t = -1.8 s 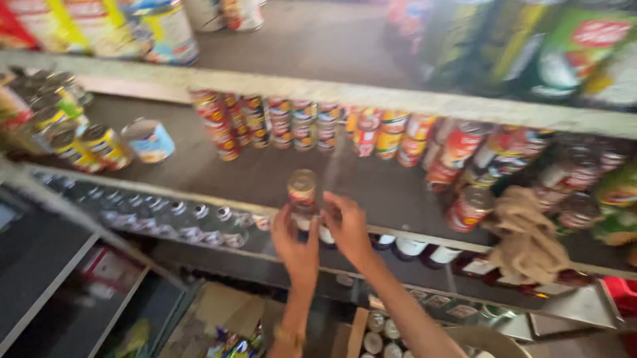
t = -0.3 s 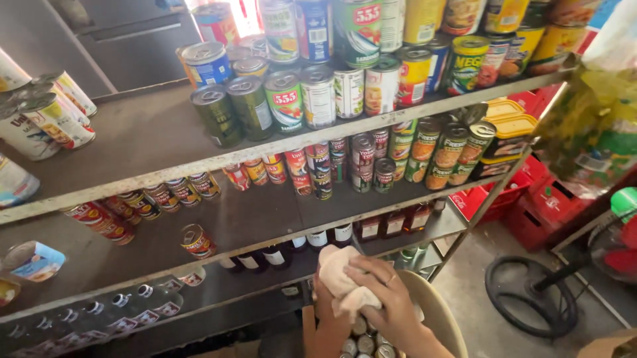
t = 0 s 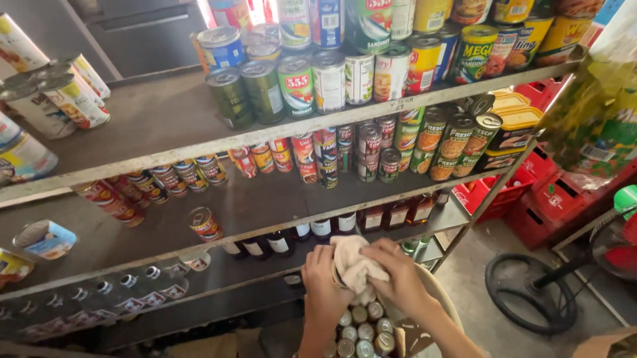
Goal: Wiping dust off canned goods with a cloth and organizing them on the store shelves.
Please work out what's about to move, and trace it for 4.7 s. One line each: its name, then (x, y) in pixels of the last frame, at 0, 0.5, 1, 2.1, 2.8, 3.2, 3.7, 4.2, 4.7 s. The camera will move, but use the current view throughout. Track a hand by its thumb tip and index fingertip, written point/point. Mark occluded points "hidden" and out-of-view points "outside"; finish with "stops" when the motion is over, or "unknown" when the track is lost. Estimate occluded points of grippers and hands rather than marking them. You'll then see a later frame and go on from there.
beige cloth: (353, 264) (352, 279) (340, 288) (365, 302) (348, 310) (340, 321) (339, 320) (344, 312) (354, 317)
red Family's sardine can: (336, 272) (334, 287) (326, 293) (331, 299) (331, 303) (330, 302) (323, 299) (323, 296) (327, 294)
left hand: (361, 273)/(339, 251) (361, 302)/(345, 277) (355, 298)/(334, 273) (352, 303)/(329, 283) (363, 310)/(342, 291) (351, 298)/(331, 287) (342, 302)/(323, 286) (347, 302)/(325, 282) (348, 294)/(325, 277)
right hand: (367, 277)/(362, 253) (367, 303)/(350, 280) (364, 320)/(342, 302) (375, 316)/(356, 295) (352, 322)/(339, 301) (354, 333)/(334, 314) (346, 334)/(332, 311) (348, 329)/(338, 302) (363, 331)/(344, 307)

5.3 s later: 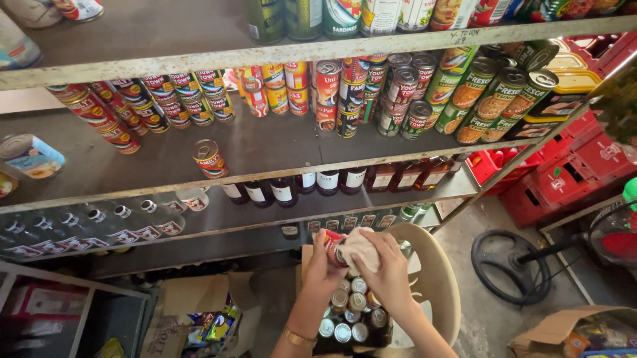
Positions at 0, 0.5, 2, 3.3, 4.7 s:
beige cloth: (358, 250) (364, 246) (342, 233) (373, 236) (372, 221)
red Family's sardine can: (333, 246) (331, 239) (332, 246) (355, 255) (353, 252)
left hand: (322, 233)/(342, 236) (318, 229)/(334, 230) (334, 245)/(331, 229) (348, 239)/(356, 236) (343, 236)/(347, 233)
right hand: (354, 258)/(361, 232) (365, 257)/(363, 239) (338, 261)/(334, 232) (368, 250)/(378, 216) (378, 224)/(364, 221)

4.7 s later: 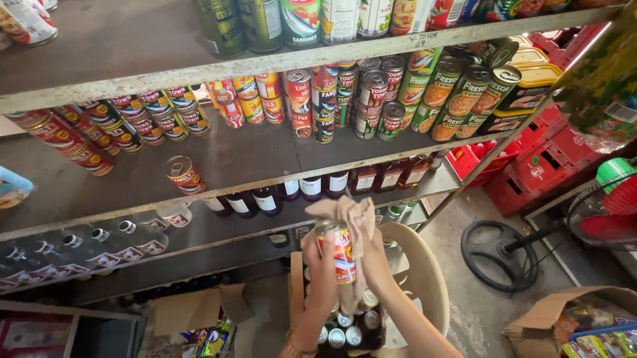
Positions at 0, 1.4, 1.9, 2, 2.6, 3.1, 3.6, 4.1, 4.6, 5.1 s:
beige cloth: (353, 221) (360, 233) (346, 250) (348, 255) (364, 250) (348, 259) (363, 262) (396, 241) (353, 259) (341, 238)
red Family's sardine can: (337, 253) (331, 254) (328, 269) (326, 267) (345, 272) (330, 271) (338, 264) (340, 252) (324, 246) (316, 243)
left hand: (326, 238)/(330, 235) (357, 259)/(335, 234) (350, 274)/(331, 234) (353, 276)/(336, 241) (369, 279)/(348, 248) (358, 279)/(338, 252) (358, 270)/(339, 251) (325, 236)/(332, 231) (324, 235)/(326, 226) (300, 232)/(327, 230)
right hand: (359, 223)/(346, 221) (363, 227)/(355, 226) (338, 260)/(338, 236) (342, 269)/(337, 237) (357, 257)/(357, 235) (356, 290)/(343, 279) (372, 278)/(355, 265) (409, 233)/(410, 216) (363, 282)/(347, 261) (349, 268)/(327, 253)

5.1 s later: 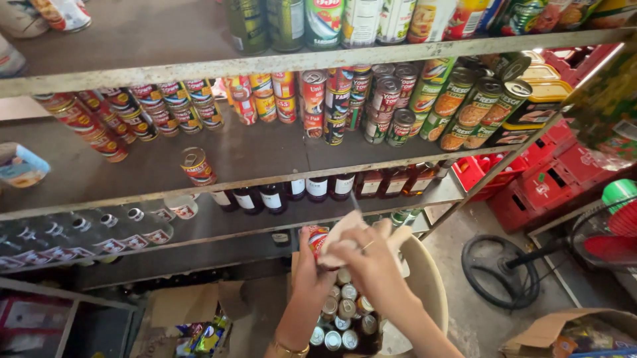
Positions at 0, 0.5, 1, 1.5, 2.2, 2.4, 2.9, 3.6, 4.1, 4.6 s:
beige cloth: (345, 237) (369, 229) (336, 228) (339, 237) (324, 238) (341, 218) (352, 160) stops
red Family's sardine can: (318, 242) (309, 247) (319, 253) (315, 254) (302, 238) (307, 209) (280, 155) (192, 134) (181, 140) (188, 141)
left hand: (304, 230)/(330, 230) (283, 227)/(307, 230) (316, 254)/(302, 233) (294, 234)/(313, 237) (288, 230)/(308, 222) (302, 208)/(311, 200) (294, 162)/(270, 148) (185, 162)/(174, 150) (188, 165)/(172, 154) (195, 168)/(179, 157)
right hand: (352, 266)/(331, 250) (376, 250)/(364, 227) (338, 226)/(328, 216) (330, 245)/(329, 216) (324, 246)/(308, 211) (331, 210)/(344, 189) (308, 150)/(306, 132) (194, 153)/(197, 126) (192, 163)/(193, 140) (201, 163)/(201, 145)

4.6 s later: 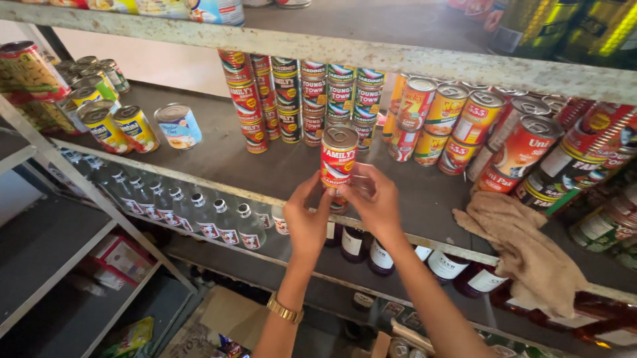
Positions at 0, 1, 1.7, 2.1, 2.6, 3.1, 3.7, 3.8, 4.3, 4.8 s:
beige cloth: (520, 249) (520, 249) (520, 249) (520, 249) (523, 251) (556, 352) outside outside outside outside
red Family's sardine can: (338, 156) (363, 155) stops
red and yellow Family's sardine can: (600, 131) (600, 131) outside (616, 240) (509, 327) outside outside outside outside outside
left hand: (331, 191)/(319, 171) outside/(630, 112) outside outside/(623, 225) (550, 342)/(521, 316) outside outside outside outside outside
right hand: (341, 187)/(348, 166) outside outside outside outside outside outside outside outside outside

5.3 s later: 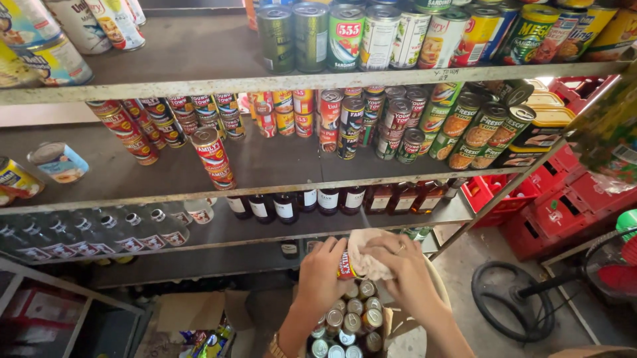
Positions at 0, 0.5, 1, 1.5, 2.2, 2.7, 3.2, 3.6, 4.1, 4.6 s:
beige cloth: (368, 254) (369, 257) (361, 254) (364, 251) (349, 225) (358, 233) (359, 245) (359, 251) (361, 255) (386, 260)
red and yellow Family's sardine can: (346, 265) (346, 253) (339, 249) (342, 248) (323, 225) (329, 234) (332, 241) (328, 249) (331, 256) (346, 261)
left hand: (351, 284)/(345, 243) (364, 269)/(349, 240) (357, 265)/(344, 237) (359, 264)/(348, 236) (315, 211)/(347, 209) (325, 218)/(350, 219) (327, 228)/(355, 229) (326, 235)/(355, 231) (328, 242)/(354, 239) (337, 245)/(345, 246)
right hand: (390, 279)/(366, 251) (367, 278)/(363, 250) (372, 270)/(358, 242) (379, 267)/(363, 239) (351, 259)/(346, 244) (367, 266)/(355, 252) (372, 276)/(360, 267) (374, 286)/(354, 271) (373, 299)/(355, 278) (391, 258)/(393, 241)

